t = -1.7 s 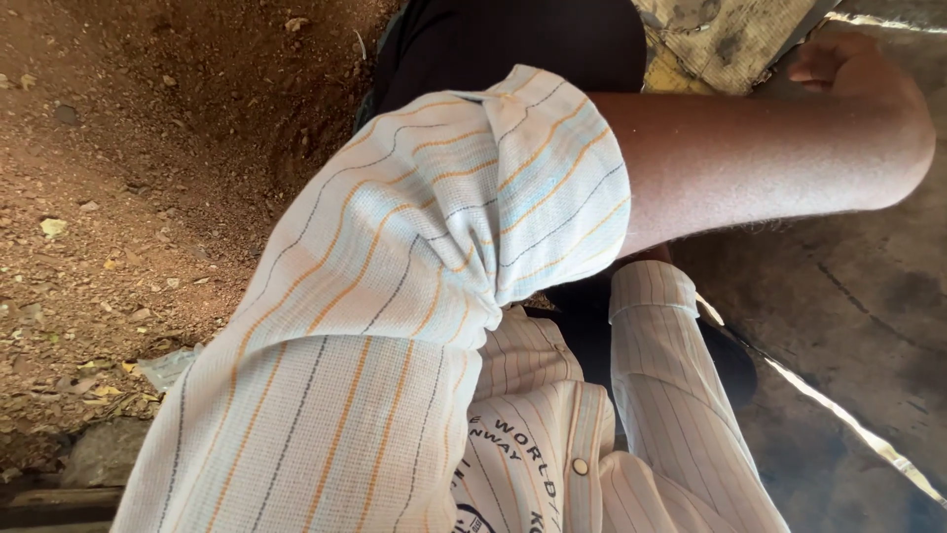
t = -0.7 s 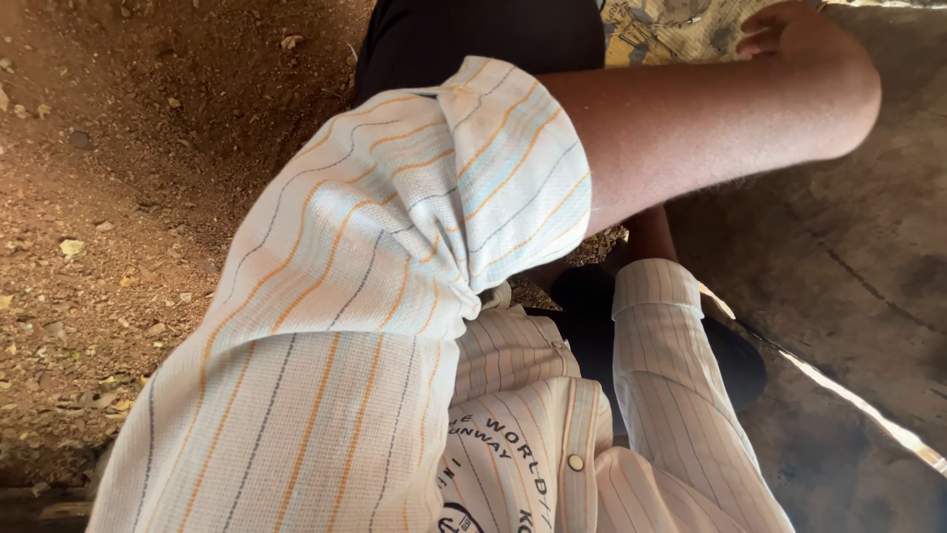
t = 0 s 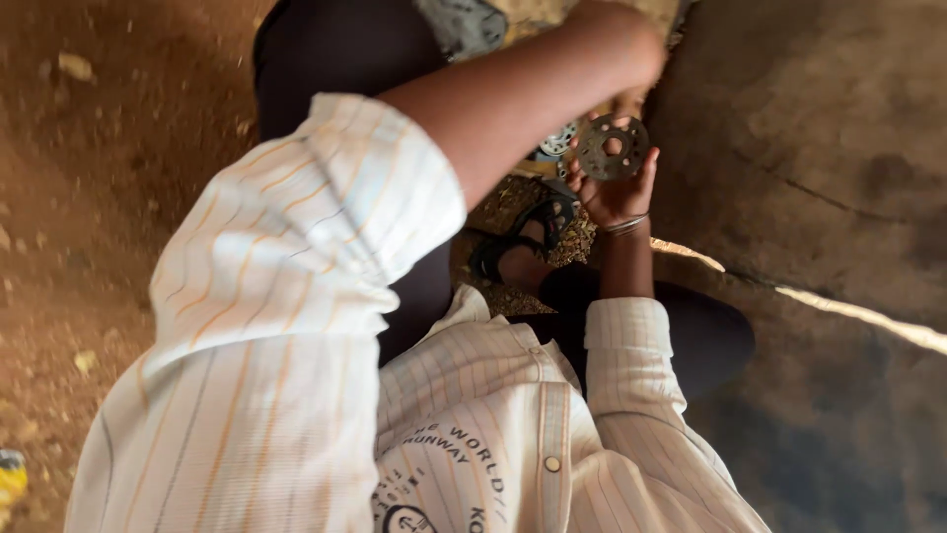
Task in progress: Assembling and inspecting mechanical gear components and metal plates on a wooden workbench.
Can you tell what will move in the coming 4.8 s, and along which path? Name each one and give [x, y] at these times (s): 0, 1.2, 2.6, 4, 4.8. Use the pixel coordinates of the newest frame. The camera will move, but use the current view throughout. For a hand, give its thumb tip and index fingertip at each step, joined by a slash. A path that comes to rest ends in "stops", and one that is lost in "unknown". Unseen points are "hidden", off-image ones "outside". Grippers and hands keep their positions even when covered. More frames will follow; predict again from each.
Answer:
silver perforated metal disc: [613, 147] [655, 79] [650, 92] [643, 155] [620, 145]
dark perforated metal ring: hidden hidden [592, 164] [541, 174] hidden
left hand: [587, 130]/[605, 81] [635, 112]/[665, 40] [624, 117]/[646, 62] [690, 76]/[648, 182] [668, 106]/[618, 119]
right hand: [656, 144]/[595, 121] [525, 158]/[585, 120] [571, 169]/[608, 152] [538, 171]/[559, 155] [576, 169]/[670, 96]

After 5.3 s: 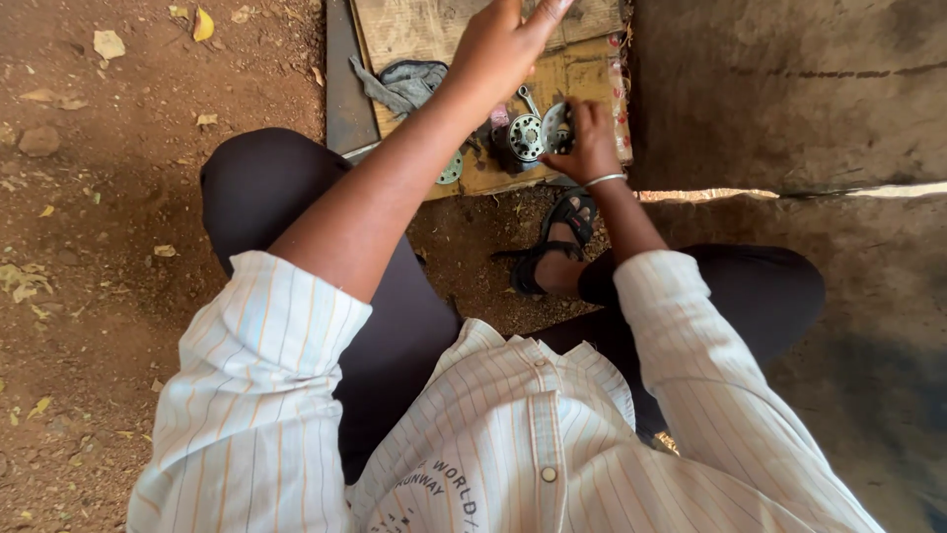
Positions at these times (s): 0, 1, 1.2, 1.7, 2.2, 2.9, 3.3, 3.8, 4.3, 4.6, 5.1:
silver perforated metal disc: [556, 127] [529, 150] [531, 143] [480, 196] [499, 190] [498, 181] [457, 184] [468, 197] [481, 189] [487, 186] [521, 175]
dark metal gear shaft: hidden hidden hidden hidden hidden hidden hidden hidden [533, 148] [551, 147] [572, 164]
left hand: [566, 5]/outside [600, 58]/[578, 30] [589, 56]/[560, 29] [530, 106]/[502, 87] [485, 146]/[474, 114] [481, 173]/[475, 172] [448, 182]/[440, 185] [460, 192]/[453, 191] [470, 184]/[463, 181] [476, 181]/[468, 178] [508, 172]/[499, 166]
right hand: [540, 161]/[570, 95] [517, 168]/[551, 116] [518, 169]/[550, 118] [471, 226]/[495, 159] [479, 214]/[524, 152] [487, 207]/[536, 146] [505, 186]/[540, 150] [533, 171]/[541, 133] [538, 162]/[540, 134] [550, 159]/[552, 132] [579, 172]/[581, 142]

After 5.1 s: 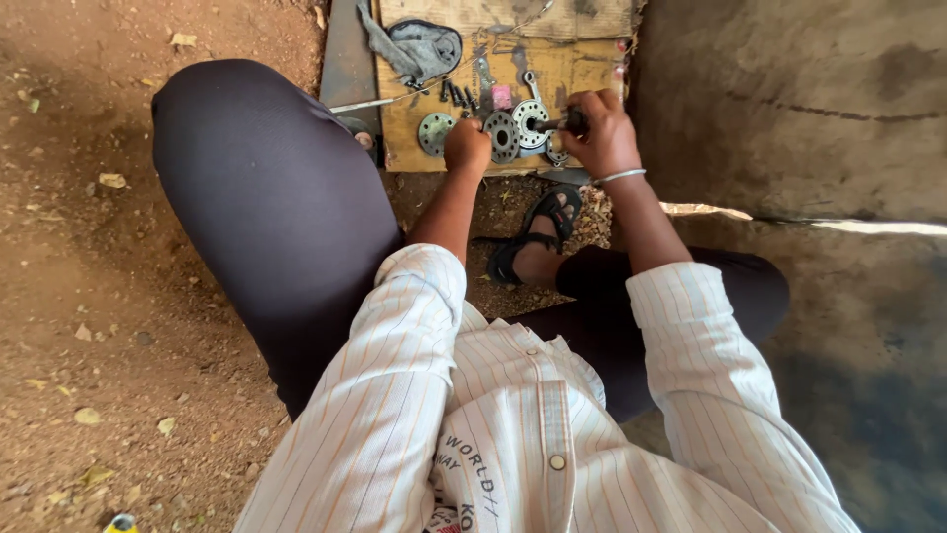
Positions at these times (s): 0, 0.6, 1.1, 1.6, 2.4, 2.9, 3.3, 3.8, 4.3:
silver perforated metal disc: [500, 138] [530, 144] [534, 138] [528, 137] [521, 135] stops
dark metal gear shaft: [561, 123] [551, 142] [546, 136] [540, 129] stops
left hand: [488, 132]/[480, 125] [517, 139]/[513, 133] [526, 132]/[520, 121] [518, 135]/[514, 124] [508, 137]/[503, 122] [500, 143]/[497, 119] [500, 142]/[499, 120] [501, 139]/[495, 121] [500, 135]/[493, 122]
right hand: [565, 133]/[574, 101] [549, 154]/[553, 124] [543, 152]/[546, 120] [535, 141]/[542, 114] stops

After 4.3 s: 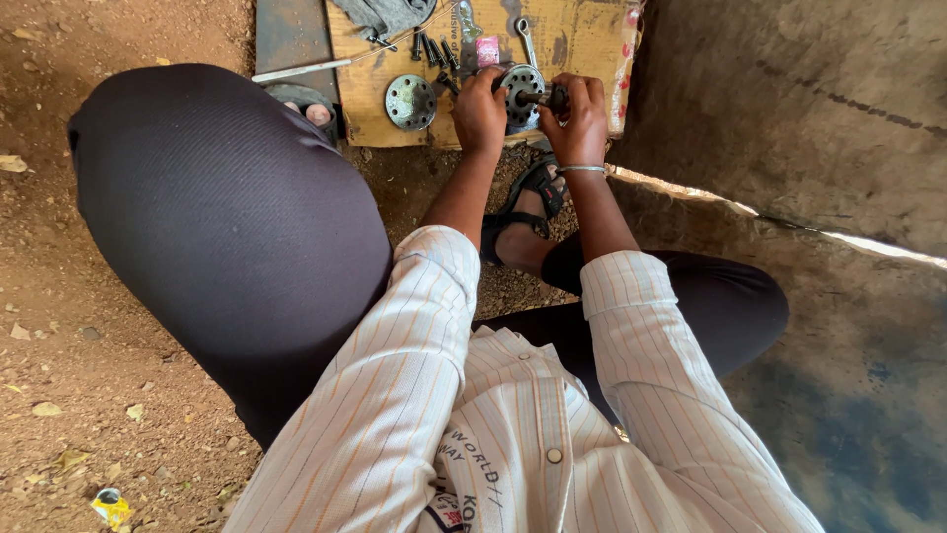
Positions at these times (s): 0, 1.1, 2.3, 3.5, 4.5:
dark metal gear shaft: [547, 98] [541, 93] [529, 91] [530, 88] [530, 83]
right hand: [543, 109]/[557, 79] [540, 106]/[548, 75] [526, 105]/[533, 76] [522, 108]/[536, 68] [522, 103]/[540, 61]

